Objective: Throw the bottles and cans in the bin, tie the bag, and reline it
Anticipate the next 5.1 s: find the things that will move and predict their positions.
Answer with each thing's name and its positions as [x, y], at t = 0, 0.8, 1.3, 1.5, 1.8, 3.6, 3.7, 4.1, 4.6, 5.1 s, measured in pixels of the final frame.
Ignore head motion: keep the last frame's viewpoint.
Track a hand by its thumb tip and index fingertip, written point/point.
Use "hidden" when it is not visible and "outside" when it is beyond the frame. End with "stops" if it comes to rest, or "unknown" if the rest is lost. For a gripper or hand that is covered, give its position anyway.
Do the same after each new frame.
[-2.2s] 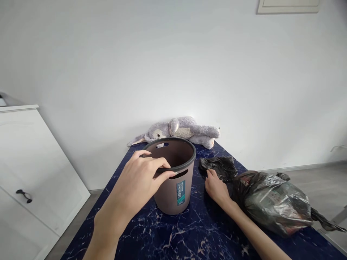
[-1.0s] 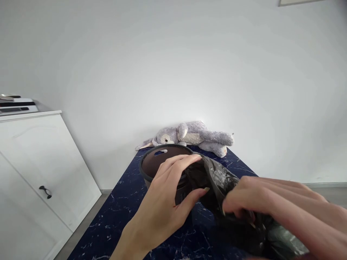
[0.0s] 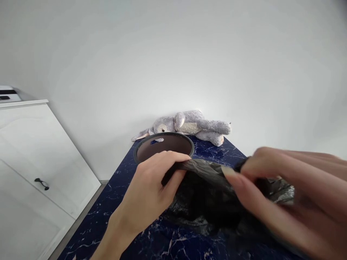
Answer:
empty black bin liner: [211, 199] [175, 184] [162, 173] [160, 175] [184, 136] [217, 138] [234, 136] [207, 180] [180, 149] [175, 160]
left hand: [184, 166]/[192, 164] [153, 138]/[165, 141] unknown

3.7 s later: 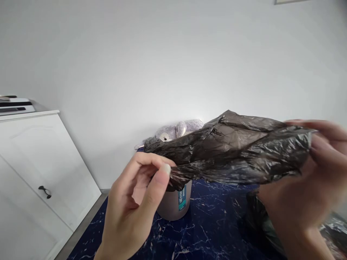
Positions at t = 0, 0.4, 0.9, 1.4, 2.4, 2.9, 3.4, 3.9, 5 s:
empty black bin liner: [225, 150] [203, 184] [183, 159] [179, 168] [185, 181] [177, 159] [164, 171] [177, 174] [201, 195]
left hand: [164, 165]/[169, 169] [161, 174]/[163, 183] [119, 155]/[120, 155] [131, 160]/[132, 161] [142, 150]/[148, 143] unknown

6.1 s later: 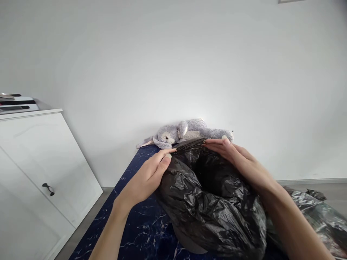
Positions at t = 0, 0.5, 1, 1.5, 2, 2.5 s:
small brown plastic bin: [191, 240] [192, 238] [194, 220] [194, 203] [195, 187] [227, 168]
empty black bin liner: [209, 196] [206, 194] [204, 192] [196, 174] [195, 164] [229, 148]
left hand: [171, 158]/[177, 149] [164, 152]/[165, 147] [188, 220]/[175, 142] [169, 202]/[162, 155] [164, 183]/[161, 174] [169, 179]/[158, 171]
right hand: [222, 139]/[205, 142] [216, 140]/[204, 150] [220, 224]/[204, 159] [202, 202]/[195, 164] [200, 177]/[199, 173] [226, 152]/[226, 150]

